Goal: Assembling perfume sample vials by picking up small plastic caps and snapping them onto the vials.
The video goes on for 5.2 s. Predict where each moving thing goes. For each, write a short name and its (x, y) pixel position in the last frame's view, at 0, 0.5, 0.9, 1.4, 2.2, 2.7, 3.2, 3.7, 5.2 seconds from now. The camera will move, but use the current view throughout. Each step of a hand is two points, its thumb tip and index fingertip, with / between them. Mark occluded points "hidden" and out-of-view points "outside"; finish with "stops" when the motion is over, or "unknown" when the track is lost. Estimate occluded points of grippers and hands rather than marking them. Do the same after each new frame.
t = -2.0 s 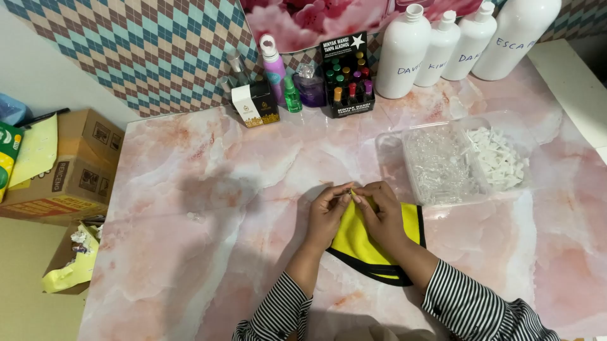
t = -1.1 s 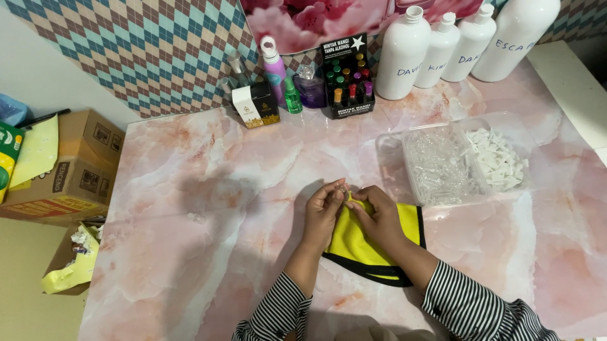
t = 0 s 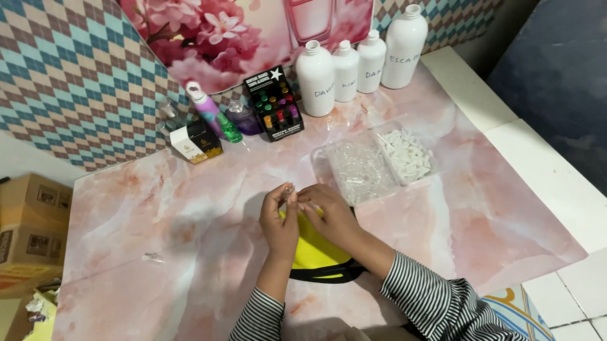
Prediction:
small clear sample vial: (289, 194) (371, 160) (367, 157) (353, 157) (297, 207) (293, 208) (282, 210) (191, 264) (148, 281)
small white plastic cap: hidden hidden hidden hidden (300, 195) (296, 202) (284, 204) (196, 249) (149, 271)
left hand: (293, 194)/(288, 184) (378, 162)/(374, 154) (374, 157)/(370, 150) (360, 155)/(357, 148) (301, 213)/(294, 205) (293, 214)/(289, 204) (287, 211)/(280, 203) (198, 264)/(186, 256) (155, 275)/(122, 276)
right hand: (300, 206)/(296, 203) (382, 168)/(375, 159) (374, 169)/(372, 158) (380, 165)/(374, 160) (296, 199)/(299, 189) (301, 204)/(292, 199) (287, 215)/(281, 199) (206, 262)/(196, 245) (201, 275)/(191, 255)

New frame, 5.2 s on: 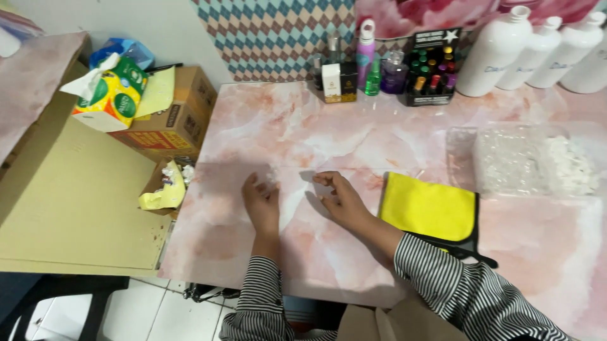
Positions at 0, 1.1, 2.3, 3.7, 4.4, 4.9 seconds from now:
small clear sample vial: hidden hidden (482, 178) (428, 175) (419, 163) (407, 157)
white cotton swab: (423, 175) hidden hidden hidden (433, 170) (447, 154)
left hand: (277, 185)/(253, 175) (478, 198)/(494, 177) (473, 185)/(479, 170) (428, 178)/(426, 168) (420, 169)/(418, 155) (415, 165)/(408, 148)
right hand: (321, 199)/(319, 178) (477, 194)/(477, 189) (480, 183)/(488, 174) (433, 192)/(434, 187) (440, 192)/(430, 183) (433, 166)/(434, 157)

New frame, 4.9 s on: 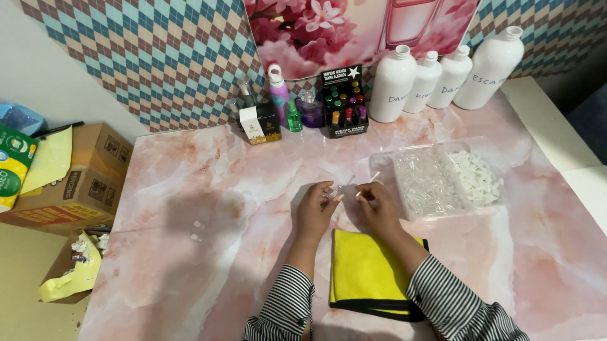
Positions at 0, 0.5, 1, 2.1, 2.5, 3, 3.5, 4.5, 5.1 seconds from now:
yellow cloth with black trim: (372, 272) (372, 272) (372, 272) (372, 272) (372, 272) (372, 272) (372, 272) (358, 241) (355, 243)
small clear sample vial: (332, 192) (333, 194) (333, 196) (336, 199) (337, 199) (337, 197) (325, 182) (340, 189) (336, 191)
white cotton swab: (368, 184) (358, 187) (351, 189) (349, 195) (349, 194) (351, 194) (351, 197) hidden hidden
left hand: (340, 200)/(331, 184) (341, 202)/(336, 191) (344, 204)/(338, 192) (346, 207)/(342, 193) (346, 207)/(341, 193) (346, 204)/(346, 189) (327, 187)/(326, 176) (340, 194)/(342, 186) (335, 192)/(340, 186)
right hand: (358, 197)/(357, 188) (370, 183)/(370, 178) (361, 186)/(364, 186) (357, 190)/(361, 191) (358, 189)/(363, 191) (359, 189)/(364, 191) (360, 196)/(360, 193) (352, 195)/(352, 191) (342, 206)/(346, 210)

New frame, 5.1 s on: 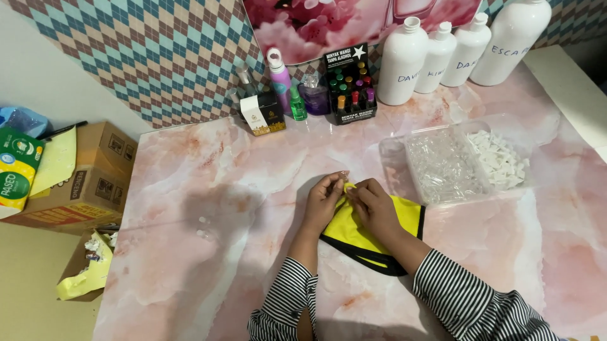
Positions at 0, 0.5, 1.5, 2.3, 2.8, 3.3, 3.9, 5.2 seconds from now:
right hand: (351, 196)/(355, 200) (357, 188)/(355, 186) (347, 197)/(349, 195) (353, 188)/(352, 184) (347, 198)/(347, 195) (353, 189)/(351, 186) stops

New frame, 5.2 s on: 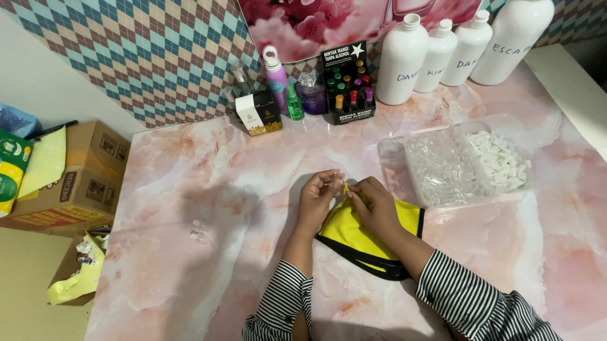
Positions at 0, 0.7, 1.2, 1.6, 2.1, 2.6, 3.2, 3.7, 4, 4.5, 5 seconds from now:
left hand: (340, 180)/(339, 171) (347, 185)/(349, 175) (347, 186)/(345, 174) (334, 177)/(335, 165) (354, 193)/(351, 176) (346, 185)/(345, 171) (349, 188)/(348, 172) (351, 189)/(354, 175) (351, 189)/(348, 173) (336, 178)/(341, 165) (352, 191)/(349, 176)

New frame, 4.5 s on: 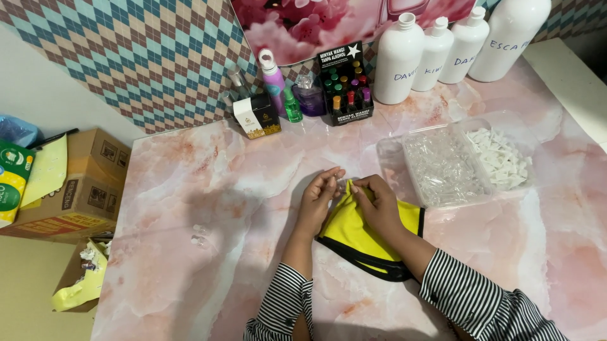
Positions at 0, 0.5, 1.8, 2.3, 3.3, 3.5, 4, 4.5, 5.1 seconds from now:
left hand: (334, 180)/(338, 167) (350, 192)/(347, 177) (348, 190)/(346, 176) (330, 178)/(336, 167) (331, 178)/(336, 169) (334, 178)/(339, 165) (345, 187)/(344, 175) (347, 189)/(349, 178) (334, 180)/(338, 169)
right hand: (353, 188)/(354, 184) (354, 187)/(352, 185) (354, 190)/(352, 189) (348, 194)/(350, 192) (343, 203)/(344, 195) (347, 195)/(348, 189) (351, 191)/(351, 187) (354, 188)/(353, 183) (349, 193)/(352, 187)

